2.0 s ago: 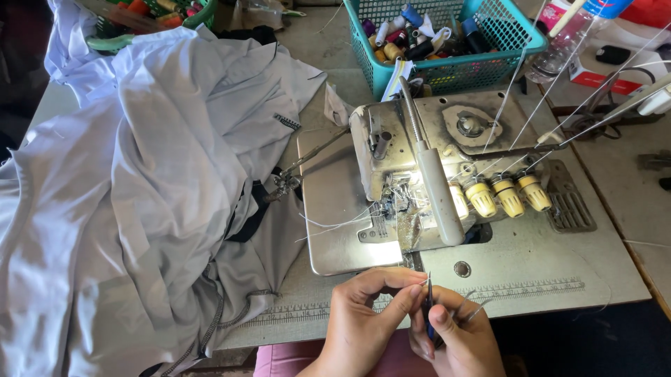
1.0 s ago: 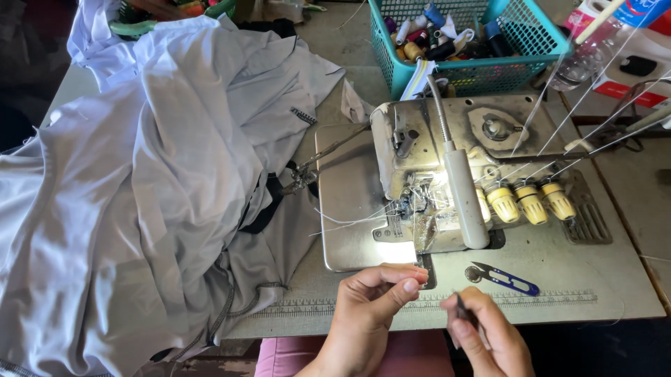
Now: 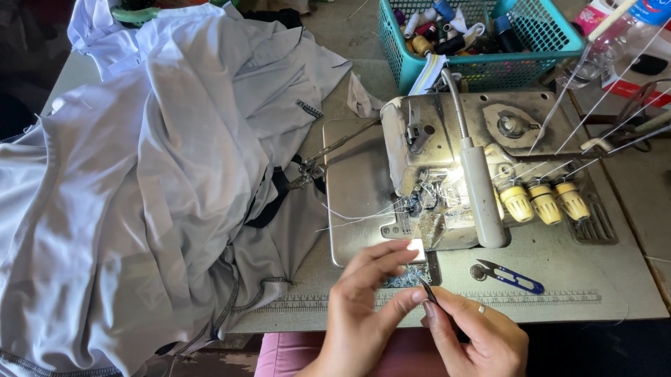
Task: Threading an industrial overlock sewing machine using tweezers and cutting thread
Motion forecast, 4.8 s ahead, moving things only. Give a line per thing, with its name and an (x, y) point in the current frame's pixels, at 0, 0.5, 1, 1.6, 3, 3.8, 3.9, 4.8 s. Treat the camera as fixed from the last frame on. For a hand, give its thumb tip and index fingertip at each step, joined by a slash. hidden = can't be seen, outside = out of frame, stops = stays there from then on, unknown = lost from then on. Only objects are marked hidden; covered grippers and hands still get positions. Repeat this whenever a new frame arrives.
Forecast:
metal tweezers: (432, 296) (421, 302) (421, 294) (424, 230) (416, 225) stops
white sewing thread: (424, 274) (407, 278) (407, 271) (411, 210) stops
left hand: (423, 293)/(412, 260) (400, 274)/(401, 279) (397, 266)/(400, 265) (399, 203)/(389, 205) (387, 206)/(406, 200) stops
right hand: (432, 305)/(427, 288) (423, 301)/(420, 282) (424, 297)/(418, 280) (431, 240)/(426, 234) stops

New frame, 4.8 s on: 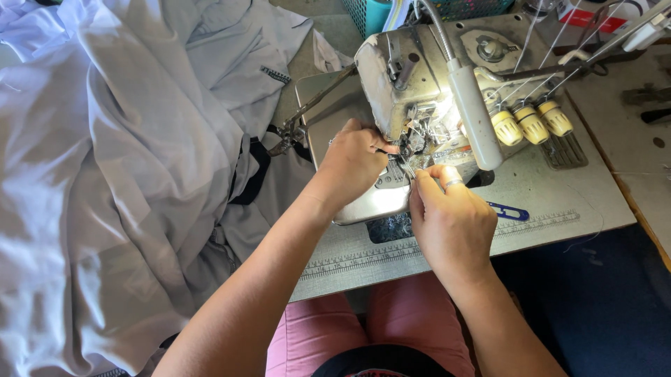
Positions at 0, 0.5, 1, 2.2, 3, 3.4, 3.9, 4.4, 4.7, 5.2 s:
blue thread snips: (507, 212) (507, 212) (507, 212) (507, 212) (490, 216) (474, 251) (456, 244) (462, 241) (484, 222) (514, 204)
metal tweezers: (409, 174) (427, 202) (435, 213) (483, 275) (497, 243) (504, 265) (486, 255) (492, 252) (509, 233) (475, 244)
white sewing thread: (399, 158) (362, 175) (411, 177) (421, 274) (482, 244) (459, 210) (470, 210) (472, 211) (461, 210) (443, 212)
left hand: (377, 159)/(393, 152) (374, 183)/(379, 164) (401, 175)/(403, 187) (433, 270)/(429, 276) (487, 248)/(481, 246) (456, 213)/(451, 221) (462, 217)/(466, 216) (467, 218)/(470, 221) (455, 217)/(458, 216) (436, 215)/(435, 212)
right hand: (423, 182)/(418, 181) (431, 209)/(427, 199) (443, 227)/(438, 211) (435, 272)/(428, 277) (511, 235)/(499, 207) (484, 260)/(461, 251) (466, 256)/(424, 232) (473, 250)/(426, 226) (483, 224)/(472, 220) (471, 255)/(465, 235)

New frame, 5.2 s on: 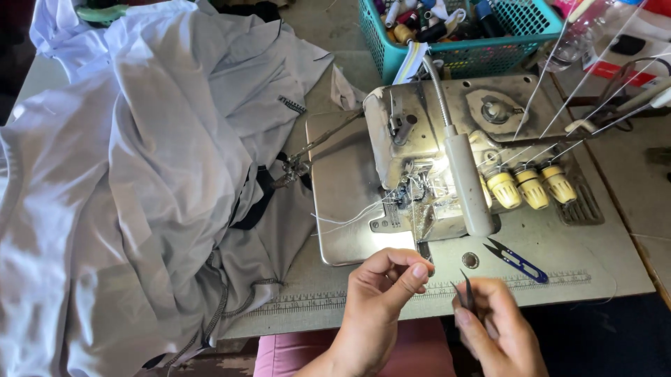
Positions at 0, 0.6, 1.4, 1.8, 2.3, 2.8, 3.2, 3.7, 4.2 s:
metal tweezers: (467, 298) (433, 283) (426, 289) (421, 286) (413, 238) (409, 226) (406, 225) stops
white sewing thread: (431, 266) (424, 262) (411, 263) (406, 264) (400, 217) (398, 204) stops
left hand: (424, 268)/(423, 264) (419, 269)/(417, 266) (403, 258)/(401, 263) (401, 257)/(398, 267) (366, 186)/(366, 186) (387, 190)/(383, 193) (388, 194)/(397, 192) (392, 190)/(394, 193) (383, 188)/(400, 193)
right hand: (461, 310)/(457, 287) (434, 296)/(429, 279) (426, 292)/(424, 277) (427, 290)/(422, 276) (421, 247)/(416, 236) (417, 241)/(411, 220) (412, 241)/(411, 219) stops

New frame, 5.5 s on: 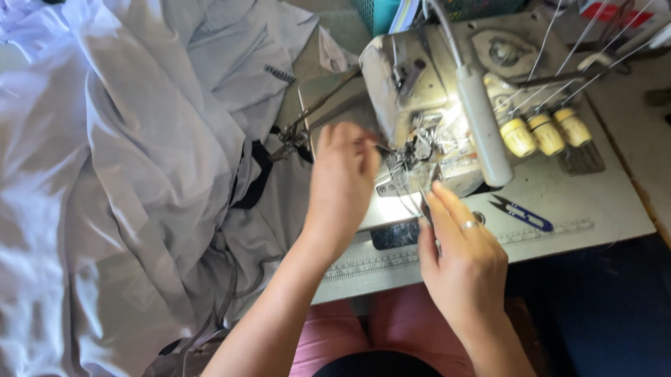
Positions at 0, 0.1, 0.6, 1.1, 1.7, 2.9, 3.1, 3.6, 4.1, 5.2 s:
metal tweezers: (427, 213) (433, 218) (407, 194) (464, 293) (539, 257) (457, 255) (451, 257) (444, 257) (441, 253) (411, 180)
white sewing thread: (382, 148) (366, 140) (378, 172) (353, 165) (463, 237) (445, 239) (439, 232) (431, 234) (428, 229) (404, 166)
left hand: (367, 143)/(368, 143) (340, 129)/(346, 132) (373, 184)/(372, 176) (345, 196)/(361, 186) (465, 258)/(462, 253) (458, 247)/(440, 209) (443, 228)/(434, 225) (427, 231)/(427, 235) (425, 227)/(424, 232) (397, 165)/(386, 160)
right hand: (429, 217)/(427, 198) (436, 227)/(434, 206) (424, 188)/(392, 160) (423, 257)/(412, 246) (545, 275)/(514, 218) (461, 270)/(440, 251) (458, 269)/(441, 244) (450, 268)/(435, 242) (453, 263)/(434, 237) (417, 190)/(412, 178)

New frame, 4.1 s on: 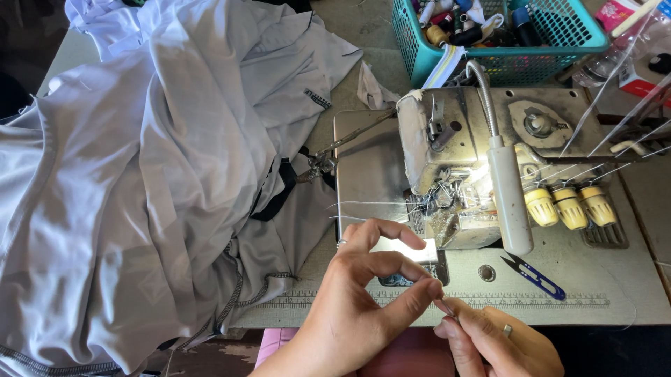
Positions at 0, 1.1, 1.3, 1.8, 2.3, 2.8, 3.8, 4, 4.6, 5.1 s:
metal tweezers: (447, 310) (428, 229) (427, 222) stops
white sewing thread: (437, 285) (424, 212) stops
left hand: (436, 285)/(433, 289) (416, 210)/(406, 203) (417, 211)/(408, 205) (412, 206)/(414, 201) (411, 205)/(416, 201) (414, 211)/(412, 202) (413, 203)/(418, 198) (411, 202)/(418, 200) (414, 199)/(413, 199) (401, 196)/(399, 194)
right hand: (457, 323)/(442, 293) (432, 239)/(429, 226) (432, 235)/(431, 222) (429, 234)/(428, 220) (430, 234)/(431, 221) stops

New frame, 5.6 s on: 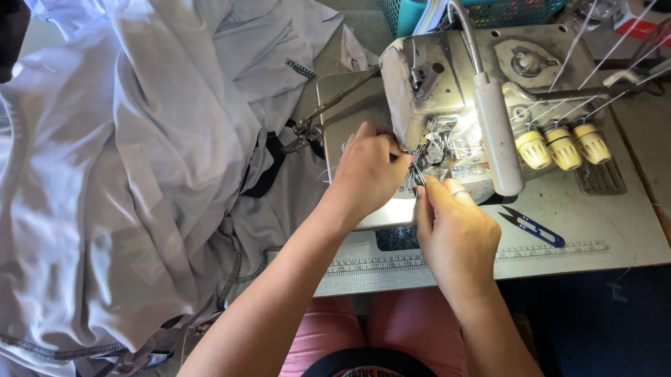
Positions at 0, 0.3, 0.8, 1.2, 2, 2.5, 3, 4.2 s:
metal tweezers: (419, 178) (420, 178) (433, 202) (470, 241) (519, 257) (525, 254) hidden hidden
white sewing thread: (412, 163) (415, 165) (409, 163) (383, 167) (388, 170) stops
metal presser foot arm: (313, 120) (313, 120) (313, 120) (313, 120) (314, 120) (396, 160) (407, 158) (407, 158)
left hand: (406, 157)/(404, 156) (411, 160)/(406, 156) (390, 155)/(386, 156) (364, 145)/(366, 150) (316, 138)/(308, 133) (385, 169)/(375, 166) (438, 219)/(383, 159) (439, 213)/(396, 157)
right hand: (421, 189)/(423, 184) (422, 190)/(424, 185) (436, 208)/(436, 195) (463, 244)/(461, 223) (498, 245)/(494, 229) (508, 252)/(507, 228) (433, 118)/(439, 50) (434, 102)/(448, 61)

